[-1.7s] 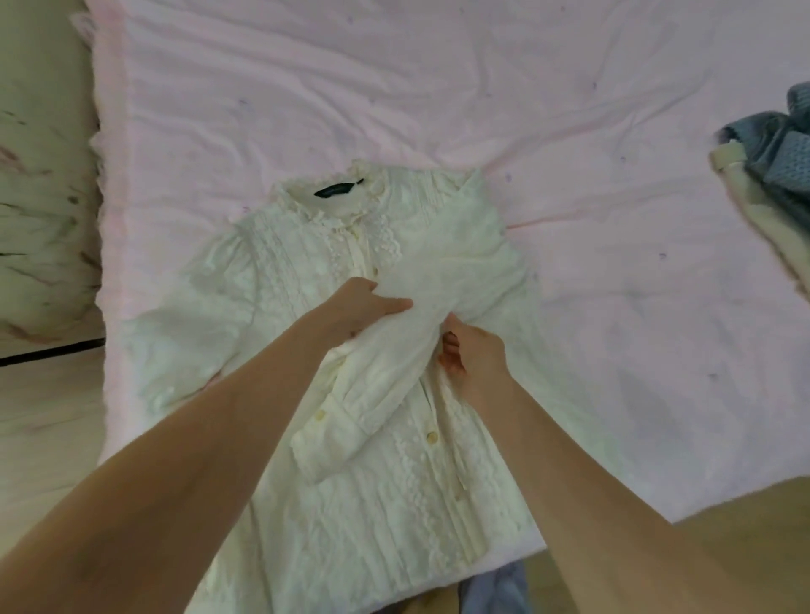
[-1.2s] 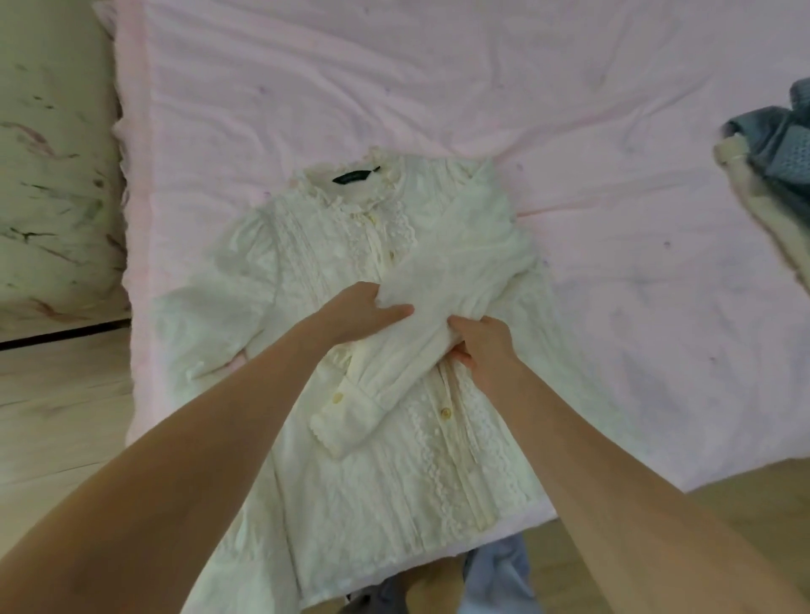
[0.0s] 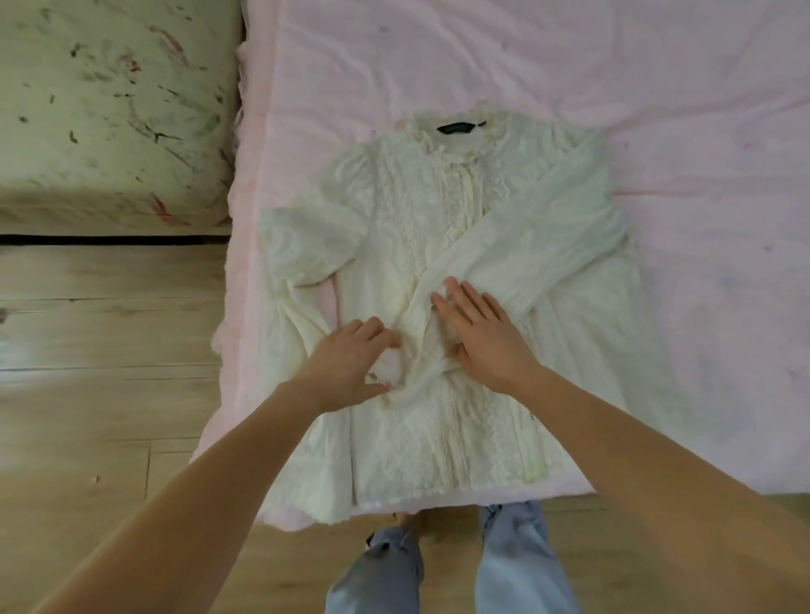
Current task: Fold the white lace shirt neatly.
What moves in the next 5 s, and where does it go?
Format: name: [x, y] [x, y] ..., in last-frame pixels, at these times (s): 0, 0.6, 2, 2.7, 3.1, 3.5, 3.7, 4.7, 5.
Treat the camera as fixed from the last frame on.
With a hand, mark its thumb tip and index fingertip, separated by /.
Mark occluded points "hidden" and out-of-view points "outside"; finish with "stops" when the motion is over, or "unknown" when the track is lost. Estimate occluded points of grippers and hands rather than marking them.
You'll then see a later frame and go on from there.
white lace shirt: [466, 304] [466, 302] [492, 304] [401, 324] [331, 329] [343, 318] [340, 324] [317, 290] [375, 273]
left hand: [392, 383]/[398, 343] [373, 347]/[395, 336] [282, 328]/[278, 312] [157, 419]/[183, 428] [84, 419]/outside [66, 381]/[43, 349] [88, 393]/outside outside [74, 377]/[64, 380]
right hand: [465, 338]/[438, 288] [459, 338]/[432, 287] [391, 278]/[383, 273] [237, 449]/[176, 401] [95, 342]/[79, 323] [113, 332]/[112, 341] [136, 315]/[101, 321] [157, 265]/[155, 281] [257, 243]/[246, 251]

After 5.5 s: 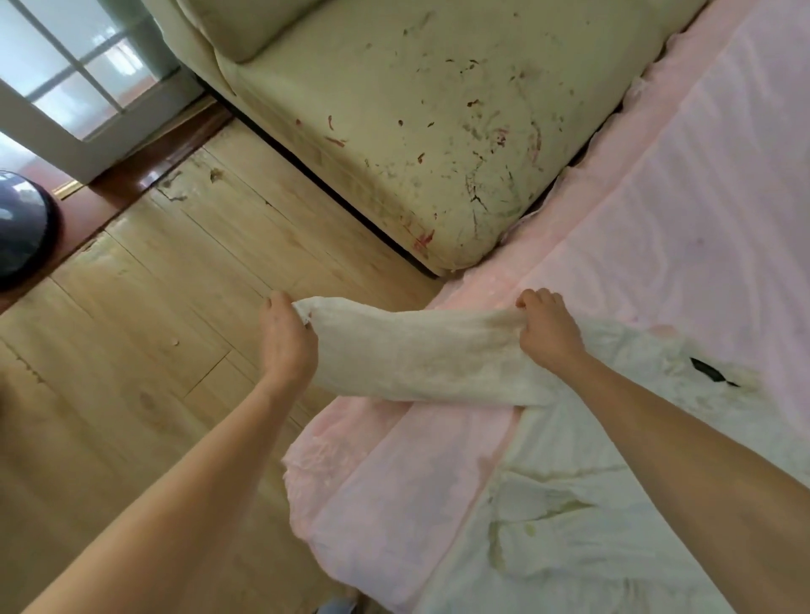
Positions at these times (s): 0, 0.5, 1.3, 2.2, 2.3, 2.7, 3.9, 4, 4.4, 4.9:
white lace shirt: [620, 494] [622, 519] [592, 489] [581, 474] [577, 472] [575, 471] [600, 522] [599, 519] [598, 527] [574, 511]
left hand: [301, 311]/[295, 309] [476, 298]/[457, 289] outside outside outside outside [548, 425]/[560, 430] [525, 416]/[550, 421] [606, 412]/[621, 364] [641, 379]/[652, 330]
right hand: [532, 327]/[522, 307] [550, 290]/[518, 318] outside outside outside outside [601, 348]/[619, 368] [599, 349]/[603, 359] [633, 453]/[645, 416] [737, 486]/[759, 443]

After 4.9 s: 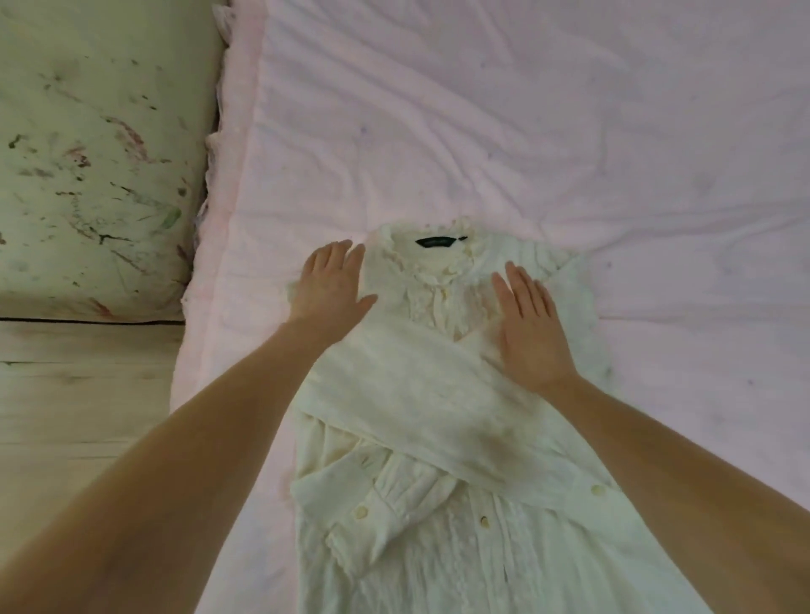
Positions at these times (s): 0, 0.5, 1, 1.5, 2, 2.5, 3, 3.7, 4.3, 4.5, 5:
white lace shirt: [456, 424] [450, 424] [459, 479] [451, 468] [463, 486] [463, 486] [482, 486] [499, 480] [547, 517] [549, 525] [543, 498]
left hand: [379, 292]/[359, 241] [394, 293]/[377, 272] [396, 413]/[384, 406] outside outside/[472, 562] [470, 487]/[456, 429] [350, 511]/[298, 513] [451, 552]/[422, 508] outside/[685, 525] outside/[680, 515] [619, 452]/[571, 452]
right hand: [513, 321]/[504, 273] [509, 285]/[507, 261] [590, 426]/[571, 390] outside/[615, 600] [587, 602]/[575, 555] [485, 472]/[504, 423] [445, 467]/[463, 424] [494, 560]/[471, 545] [762, 595]/[694, 575] [714, 566]/[674, 555] [665, 475]/[673, 494]

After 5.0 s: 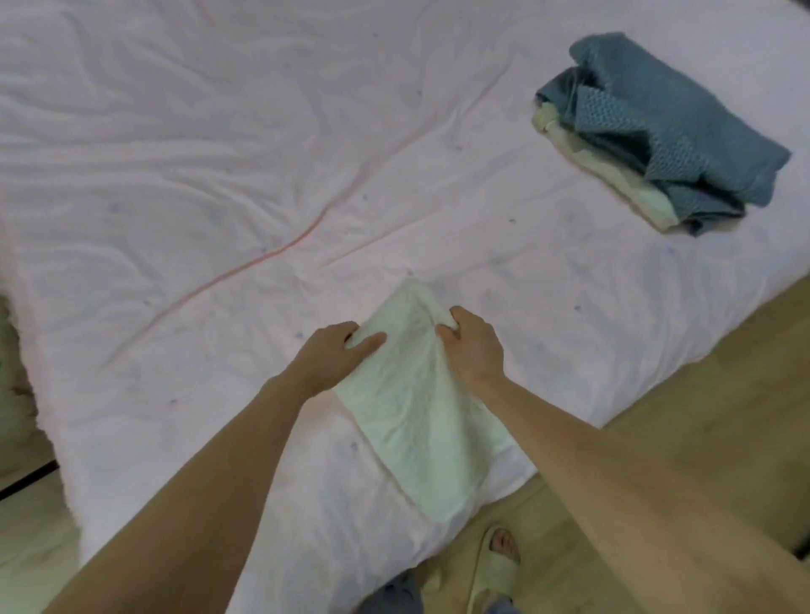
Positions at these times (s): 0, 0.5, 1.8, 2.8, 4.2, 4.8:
white lace shirt: [420, 399] [424, 404] outside [745, 90] [685, 99] [668, 113]
folded blue knit sweater and cream garment pile: [658, 133] [658, 133] [658, 133] [658, 133] [658, 133] [706, 216]
left hand: [384, 331]/[364, 352] [371, 344]/[339, 343] outside outside [669, 57]/[640, 34] [643, 68]/[584, 39]
right hand: [444, 325]/[452, 335] [437, 320]/[452, 326] outside [805, 56]/[780, 72] [688, 117]/[675, 89] [725, 124]/[771, 183]

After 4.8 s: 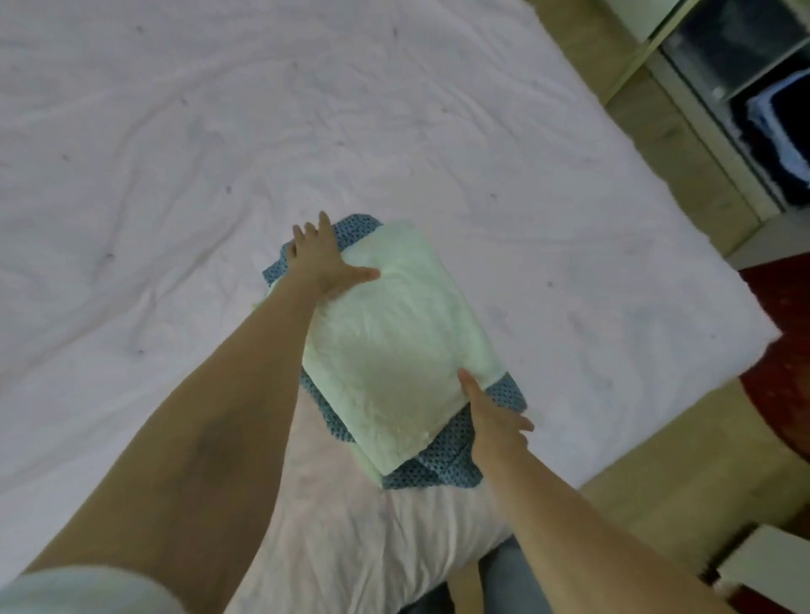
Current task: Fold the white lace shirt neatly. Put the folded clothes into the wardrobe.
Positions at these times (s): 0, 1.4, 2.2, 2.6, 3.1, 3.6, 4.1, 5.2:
white lace shirt: [392, 342] [423, 356] outside outside outside outside outside outside
folded blue knit sweater and cream garment pile: [443, 456] [403, 436] outside outside outside outside outside outside
left hand: [379, 269]/[319, 211] [402, 315]/[377, 308] outside outside outside outside outside outside
right hand: [458, 364]/[520, 423] [468, 364]/[472, 374] outside outside outside outside outside outside

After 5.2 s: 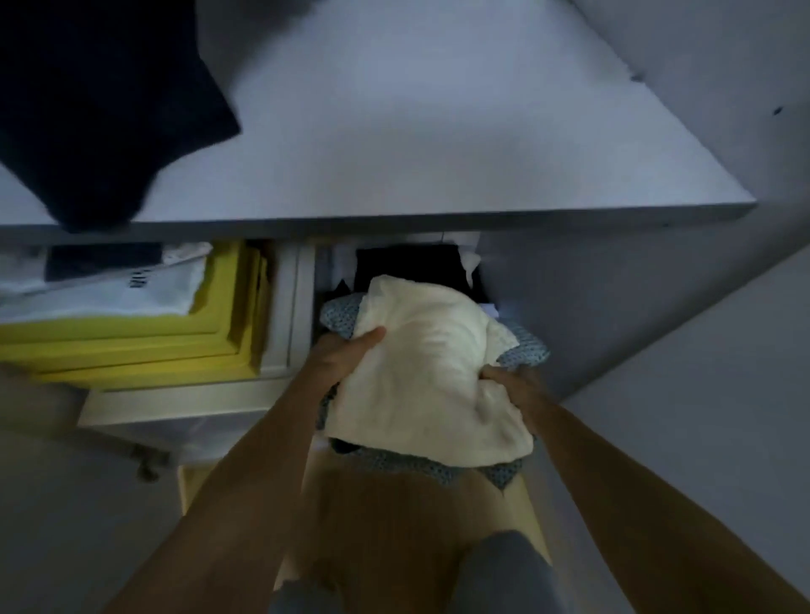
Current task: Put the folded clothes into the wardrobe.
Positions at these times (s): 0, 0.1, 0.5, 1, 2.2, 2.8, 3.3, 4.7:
white lace shirt: [428, 373] [419, 362] [430, 306] [421, 259] [417, 265] [417, 265] [417, 265] hidden
folded blue knit sweater and cream garment pile: [424, 468] [419, 441] [425, 358] [423, 304] [419, 299] [419, 299] [419, 299] hidden
left hand: [386, 326]/[363, 334] [381, 324]/[363, 332] [393, 279]/[376, 282] [386, 238]/[376, 248] [408, 238]/[390, 226] [394, 279]/[380, 271] [348, 397]/[340, 391] unknown
right hand: [478, 367]/[491, 373] [469, 361]/[478, 365] [460, 286]/[491, 275] [451, 233]/[477, 218] [420, 243]/[432, 223] [418, 275]/[425, 266] [381, 371]/[395, 378] unknown

